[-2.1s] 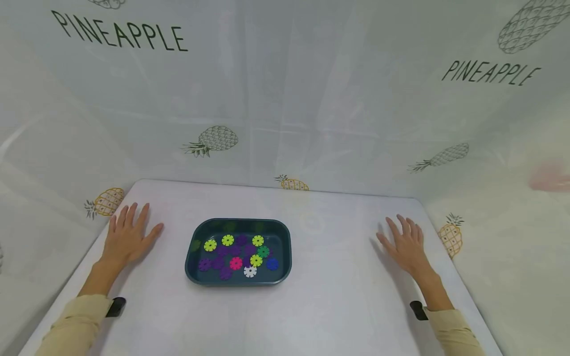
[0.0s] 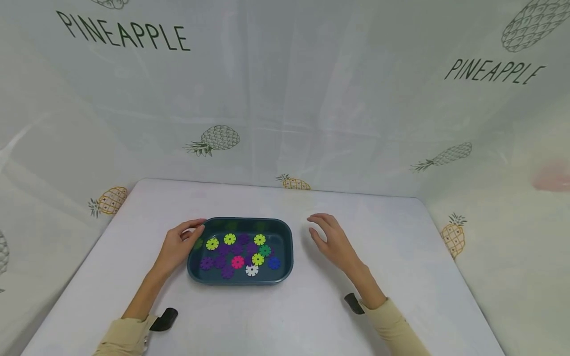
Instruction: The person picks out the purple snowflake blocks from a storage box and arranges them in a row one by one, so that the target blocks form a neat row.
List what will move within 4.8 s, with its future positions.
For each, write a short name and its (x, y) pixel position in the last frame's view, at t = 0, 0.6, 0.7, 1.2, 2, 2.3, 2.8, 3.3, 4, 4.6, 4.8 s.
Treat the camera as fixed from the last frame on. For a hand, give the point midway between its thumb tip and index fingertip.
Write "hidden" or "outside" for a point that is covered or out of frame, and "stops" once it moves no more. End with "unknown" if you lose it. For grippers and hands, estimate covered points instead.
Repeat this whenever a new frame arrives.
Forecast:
purple snowflake block: (251, 248) (251, 248) (251, 248) (251, 248) (251, 248) (252, 249) (252, 249) (254, 248) (257, 240) (274, 216) (284, 213)
purple snowflake block: (248, 259) (248, 259) (248, 259) (248, 259) (248, 259) (248, 259) (252, 264) (255, 269) stops
right hand: (311, 227) (281, 230) (277, 232) (255, 242) (251, 255) (252, 253) (251, 253) (250, 257) (255, 241) (279, 217) (287, 212)

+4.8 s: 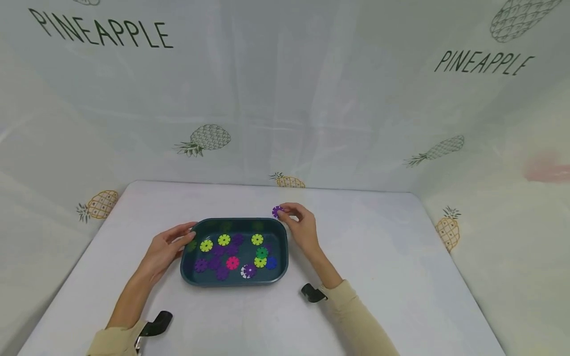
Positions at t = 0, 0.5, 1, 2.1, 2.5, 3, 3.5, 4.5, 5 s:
purple snowflake block: (277, 212) (292, 212) (290, 215) stops
right hand: (280, 211) (295, 212) (294, 214) (291, 215) (288, 214) (280, 214) (265, 225) (258, 249) (257, 255)

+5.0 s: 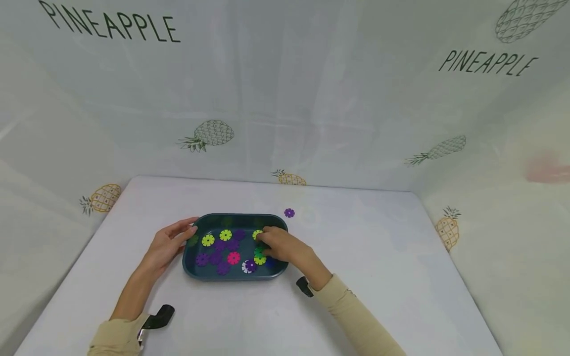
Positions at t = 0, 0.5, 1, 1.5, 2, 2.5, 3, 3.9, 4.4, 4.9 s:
purple snowflake block: hidden hidden (264, 238) (265, 227) (276, 214) (291, 206) (303, 209) (304, 213) stops
right hand: (259, 251) (263, 248) (261, 244) (265, 231) (276, 214) (294, 208) (306, 208) (307, 213) stops

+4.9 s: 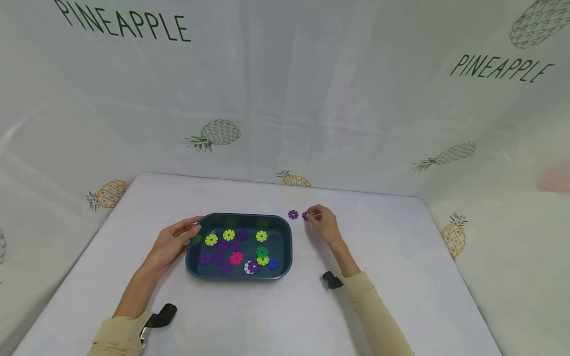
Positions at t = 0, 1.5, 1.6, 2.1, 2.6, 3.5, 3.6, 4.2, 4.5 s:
purple snowflake block: (253, 266) (253, 266) (253, 266) (253, 266) (252, 265) (253, 254) (253, 252) (254, 245) (260, 238)
right hand: (309, 215) (263, 238) (260, 241) (250, 258) (249, 268) (250, 258) (250, 256) (253, 249) (261, 241)

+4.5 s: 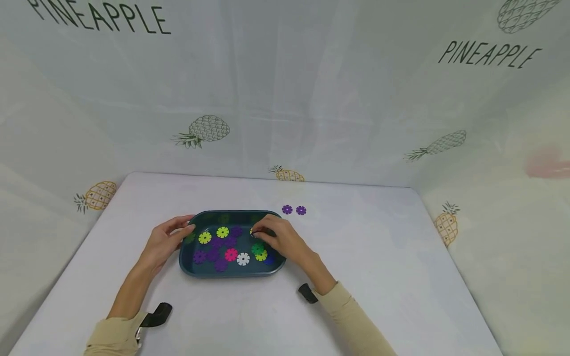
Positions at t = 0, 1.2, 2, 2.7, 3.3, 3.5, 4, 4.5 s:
purple snowflake block: (253, 234) (295, 202) (313, 203) (313, 209) stops
right hand: (254, 237) (298, 201) (317, 201) (317, 209) (316, 210) (318, 208) (314, 204) (291, 203)

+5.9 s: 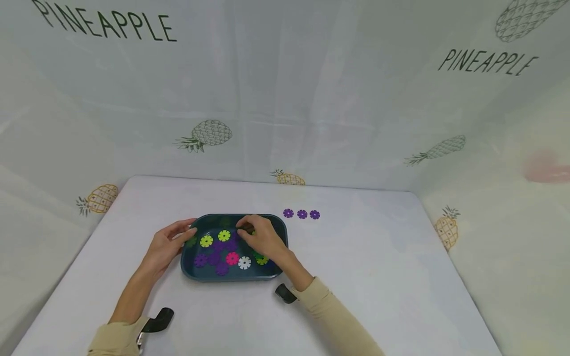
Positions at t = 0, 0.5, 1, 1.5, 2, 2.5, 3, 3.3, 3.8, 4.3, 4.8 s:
purple snowflake block: (236, 236) (236, 236) (238, 237) (238, 237) (239, 237) (239, 236) (243, 232) (248, 229) (262, 220) (278, 211) (298, 205)
right hand: (237, 232) (233, 237) (234, 241) (234, 242) (236, 241) (236, 238) (241, 235) (246, 231) (261, 222) (281, 210) (301, 206)

